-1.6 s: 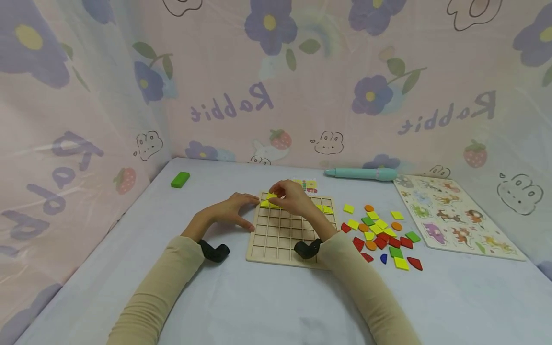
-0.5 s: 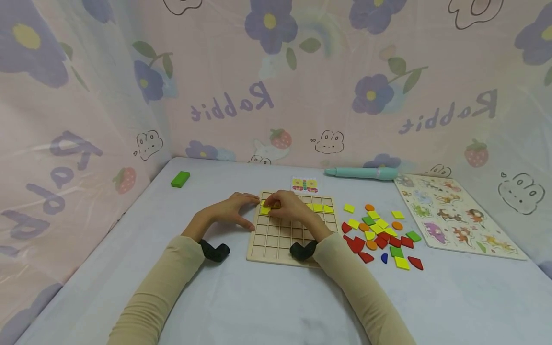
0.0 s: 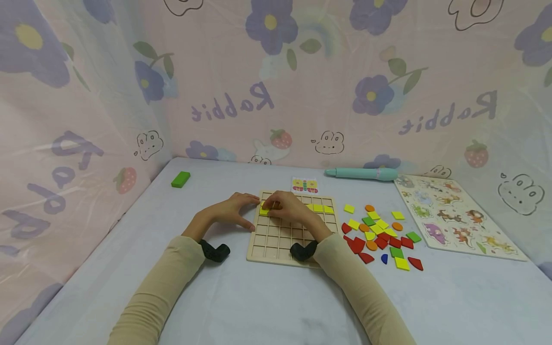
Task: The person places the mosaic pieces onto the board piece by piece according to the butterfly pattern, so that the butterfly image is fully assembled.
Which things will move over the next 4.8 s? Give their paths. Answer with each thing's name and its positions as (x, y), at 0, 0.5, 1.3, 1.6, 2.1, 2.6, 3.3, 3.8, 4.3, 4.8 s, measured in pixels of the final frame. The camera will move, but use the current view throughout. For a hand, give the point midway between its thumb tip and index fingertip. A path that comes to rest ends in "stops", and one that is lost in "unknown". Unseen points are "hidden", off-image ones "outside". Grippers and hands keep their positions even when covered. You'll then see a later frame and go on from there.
orange round tile: (370, 208) (370, 208) hidden hidden (369, 209) (337, 189) (275, 202) (275, 210) stops
right hand: (267, 212) (270, 208) (352, 196) (366, 203) (371, 209) (338, 189) (275, 204) (275, 211) (274, 212) (280, 205)

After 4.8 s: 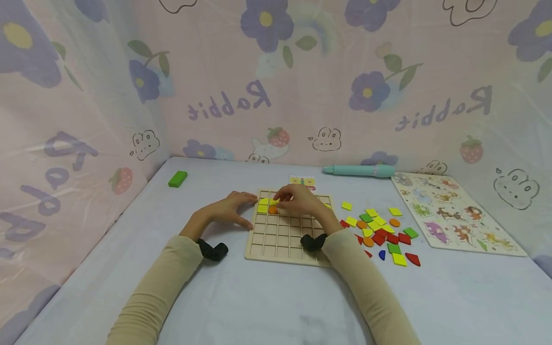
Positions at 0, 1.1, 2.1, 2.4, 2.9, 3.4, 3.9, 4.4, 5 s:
yellow square tile: (347, 205) (347, 204) (285, 209) stops
right hand: (278, 204) (350, 205) (287, 210) (286, 212) (286, 211) (286, 211) (315, 203) (361, 211) (365, 218)

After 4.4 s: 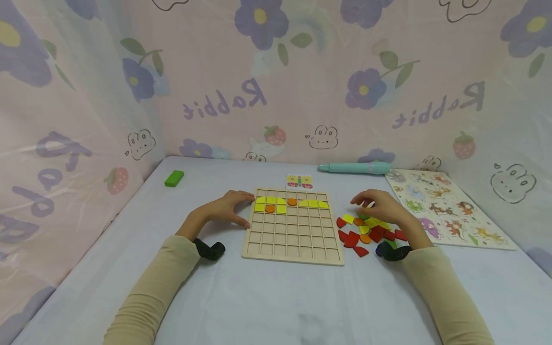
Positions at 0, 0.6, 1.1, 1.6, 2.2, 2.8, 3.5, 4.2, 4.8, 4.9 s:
green square tile: (362, 216) (361, 214) (358, 212) (323, 199) (292, 208) stops
yellow square tile: (369, 210) (369, 210) (369, 210) (369, 210) (369, 210) (369, 210) (369, 209) (369, 209) (358, 202) (349, 200)
right hand: (358, 208) (362, 216) (360, 214) (325, 201) (293, 210) (294, 211) (333, 198) (372, 211) (360, 205) (352, 203)

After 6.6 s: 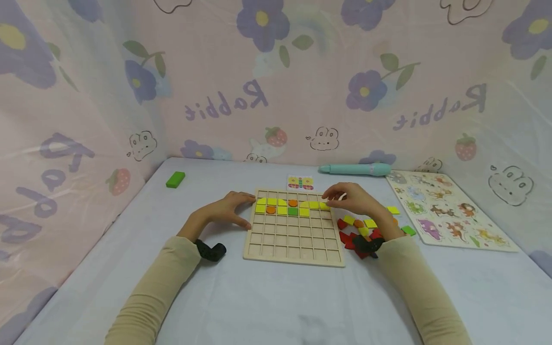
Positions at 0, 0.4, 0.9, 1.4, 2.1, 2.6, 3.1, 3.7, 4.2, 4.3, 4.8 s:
orange round tile: (395, 221) (395, 221) (395, 221) (393, 221) (356, 209) (315, 209) stops
right hand: (329, 203) (376, 209) (396, 222) (395, 224) (358, 212) (316, 211) (319, 213) (318, 214) (347, 198) (357, 196) (396, 207)

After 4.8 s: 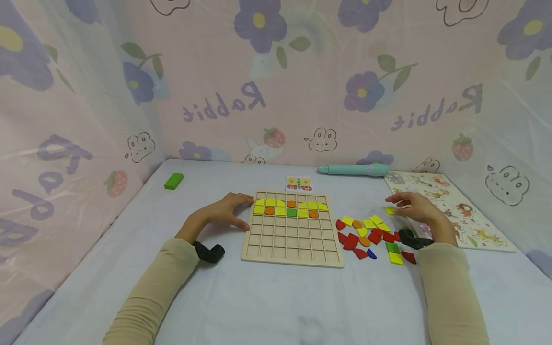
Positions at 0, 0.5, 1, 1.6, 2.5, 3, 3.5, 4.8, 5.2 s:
yellow square tile: (391, 211) (387, 209) (379, 206) (326, 211) stops
yellow quarter-circle tile: (362, 231) (362, 231) (362, 231) (362, 231) (362, 231) (362, 231) (362, 231) (362, 231) (321, 212)
right hand: (394, 208) (391, 211) (381, 208) (330, 212) (328, 216) (342, 207) (362, 227) (365, 233) (323, 216)

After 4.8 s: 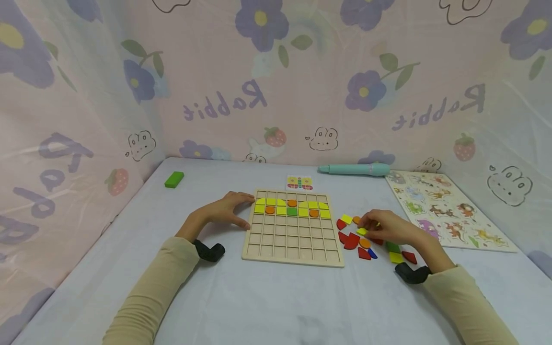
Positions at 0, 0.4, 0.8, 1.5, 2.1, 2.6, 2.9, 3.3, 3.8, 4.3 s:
yellow quarter-circle tile: (362, 231) (322, 211) (271, 213) (259, 218) stops
right hand: (365, 233) (324, 216) (274, 216) (262, 215) (260, 219) (259, 219) (259, 219) (260, 219) (269, 213) (336, 211)

